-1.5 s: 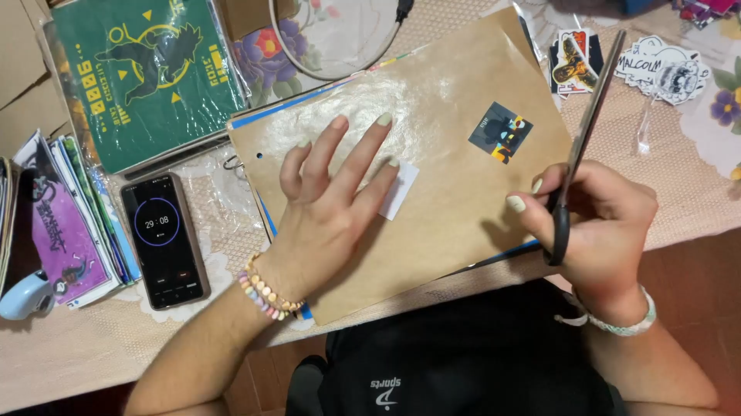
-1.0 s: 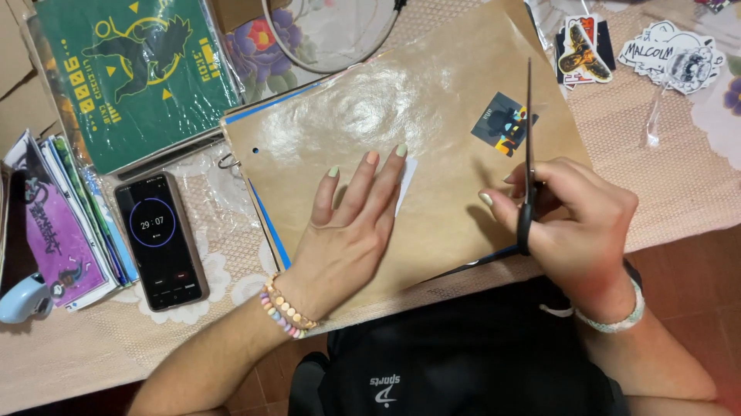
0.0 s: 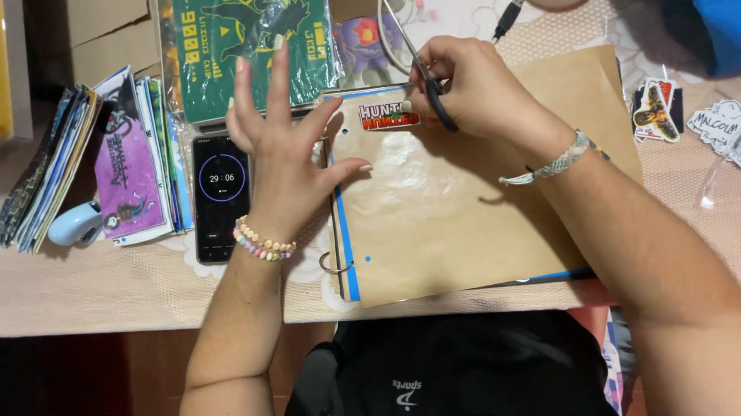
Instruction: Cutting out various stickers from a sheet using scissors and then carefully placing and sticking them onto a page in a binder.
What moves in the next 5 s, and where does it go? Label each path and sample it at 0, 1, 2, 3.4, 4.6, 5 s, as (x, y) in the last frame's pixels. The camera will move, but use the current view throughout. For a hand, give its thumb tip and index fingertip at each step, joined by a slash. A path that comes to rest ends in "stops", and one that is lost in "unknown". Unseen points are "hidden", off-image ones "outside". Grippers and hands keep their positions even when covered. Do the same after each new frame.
black-handled scissors: (421, 69) (409, 62) (433, 66) (412, 68) (478, 141) (504, 166)
Hunter x Hunter logo sticker: (389, 116) (378, 106) (388, 102) stops
glossy brown binder sheet: (480, 179) (486, 176) (496, 180) stops
left hand: (373, 168)/(344, 107) (372, 158)/(343, 116) (379, 161)/(346, 121) (379, 160)/(372, 120) (361, 114)/(375, 109) (464, 149)/(455, 145)
right hand: (423, 100)/(418, 90) (405, 91)/(408, 76) (426, 88)/(419, 69) (416, 87)/(413, 66) (515, 127)/(515, 146) (559, 155)/(546, 169)

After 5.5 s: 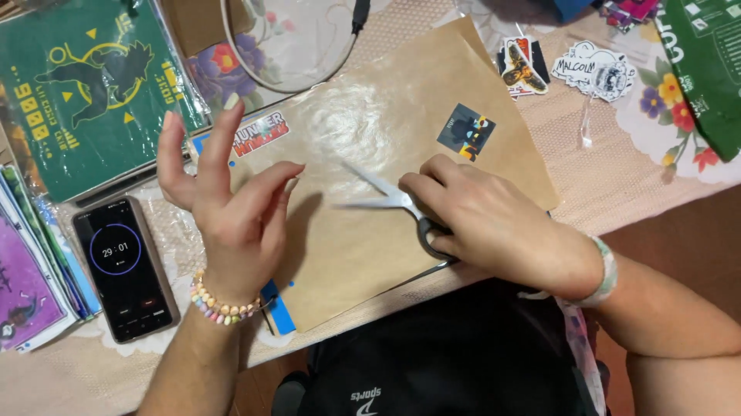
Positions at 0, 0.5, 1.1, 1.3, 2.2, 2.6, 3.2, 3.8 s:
black-handled scissors: (402, 200) (427, 193) stops
moth sticker: (523, 68) (523, 68) (523, 68) (523, 68) (523, 40) (505, 54) (516, 42) (527, 31)
left hand: (284, 170)/(297, 169) (342, 191)/(336, 167) (353, 216)/(330, 155) (354, 218)/(328, 156) (354, 214)/(330, 164) stops
right hand: (436, 234)/(408, 190) (551, 38)/(532, 30) (524, 31)/(529, 40) (528, 38)/(516, 15) (574, 7)/(588, 30) (525, 21)/(524, 22) (505, 46)/(517, 54) (547, 2)/(546, 24)

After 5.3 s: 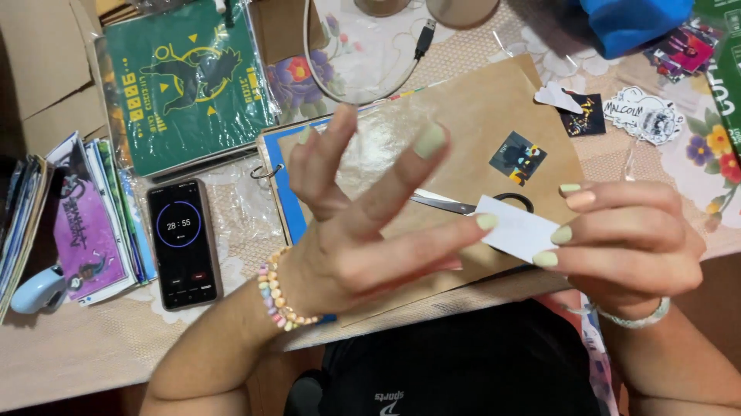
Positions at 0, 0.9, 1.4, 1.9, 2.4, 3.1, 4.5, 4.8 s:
Hunter x Hunter logo sticker: (518, 230) (486, 272) (417, 267) (395, 271) (395, 241) (384, 239) (336, 162) (335, 162)
left hand: (462, 256)/(488, 224) (476, 295)/(487, 268) (373, 278)/(386, 268) (388, 271)/(390, 275) (367, 250)/(396, 252) (356, 236)/(387, 240) (336, 216)/(295, 159) (335, 216)/(299, 161)
right hand: (577, 275)/(546, 256) (530, 271)/(509, 276) (475, 282)/(465, 276) (451, 277)/(446, 279) (435, 241)/(420, 242) (406, 246)/(410, 234) (348, 154)/(352, 128) (347, 154)/(351, 126)

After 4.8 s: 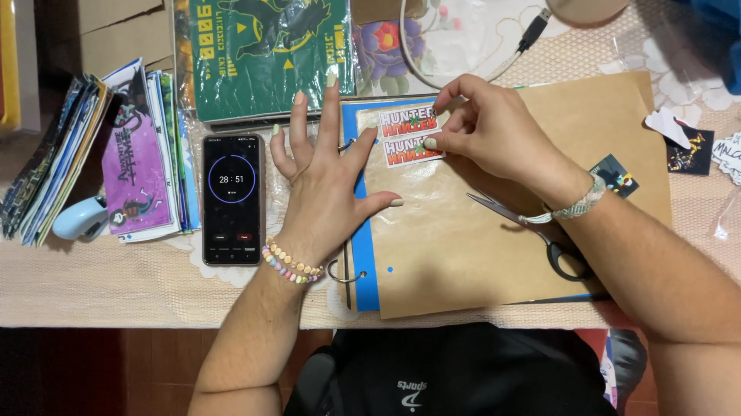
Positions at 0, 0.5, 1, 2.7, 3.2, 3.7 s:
left hand: (397, 206)/(375, 140) (398, 201)/(401, 162) (400, 200)/(402, 162) (514, 132)/outside unknown
right hand: (428, 143)/(440, 114) (432, 142)/(440, 116) (414, 144)/(449, 102) unknown

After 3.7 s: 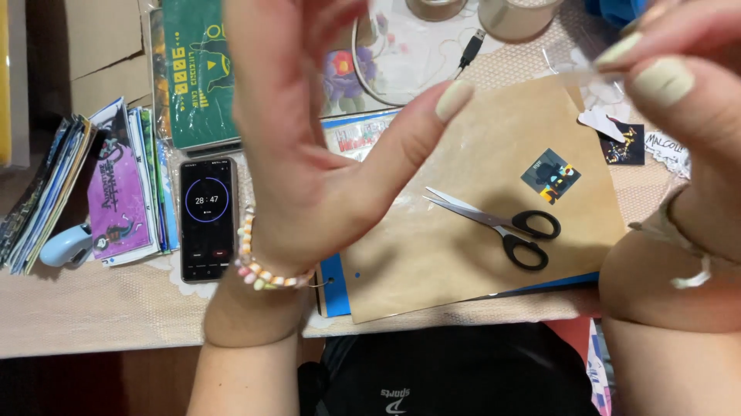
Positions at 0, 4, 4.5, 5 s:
strip of clear tape: (582, 76) hidden hidden (526, 102)
left hand: (452, 156)/outside (200, 297)/(202, 287) (226, 289)/(179, 273) (536, 145)/(522, 64)

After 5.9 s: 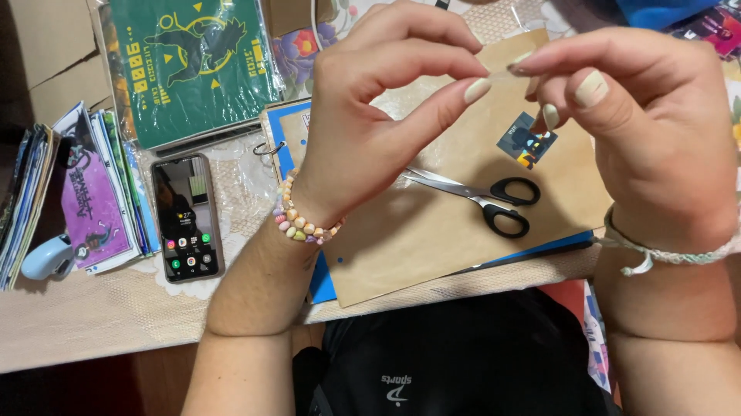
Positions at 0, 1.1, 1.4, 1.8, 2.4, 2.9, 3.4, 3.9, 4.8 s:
black-handled scissors: (476, 194) (553, 187) (514, 201) (518, 178) (517, 172) (547, 194) (539, 190) (581, 162) (484, 170)
strip of clear tape: (500, 76) (514, 108) (530, 127) (536, 135) hidden hidden hidden hidden hidden
left hand: (483, 75)/(484, 79) (485, 119)/(483, 109) (494, 140)/(501, 124) (501, 146)/(512, 131) (502, 135)/(509, 127) (496, 124)/(514, 11) (501, 145)/(501, 51) (507, 145)/(483, 37) (489, 347)/(511, 262)
right hand: (572, 75)/(526, 62) (485, 240)/(520, 199) (462, 270)/(492, 226) (454, 240)/(489, 198) (460, 225)/(485, 180) (594, 281)/(511, 247) (603, 270)/(515, 238) (527, 194)/(538, 172) (527, 286)/(514, 281)

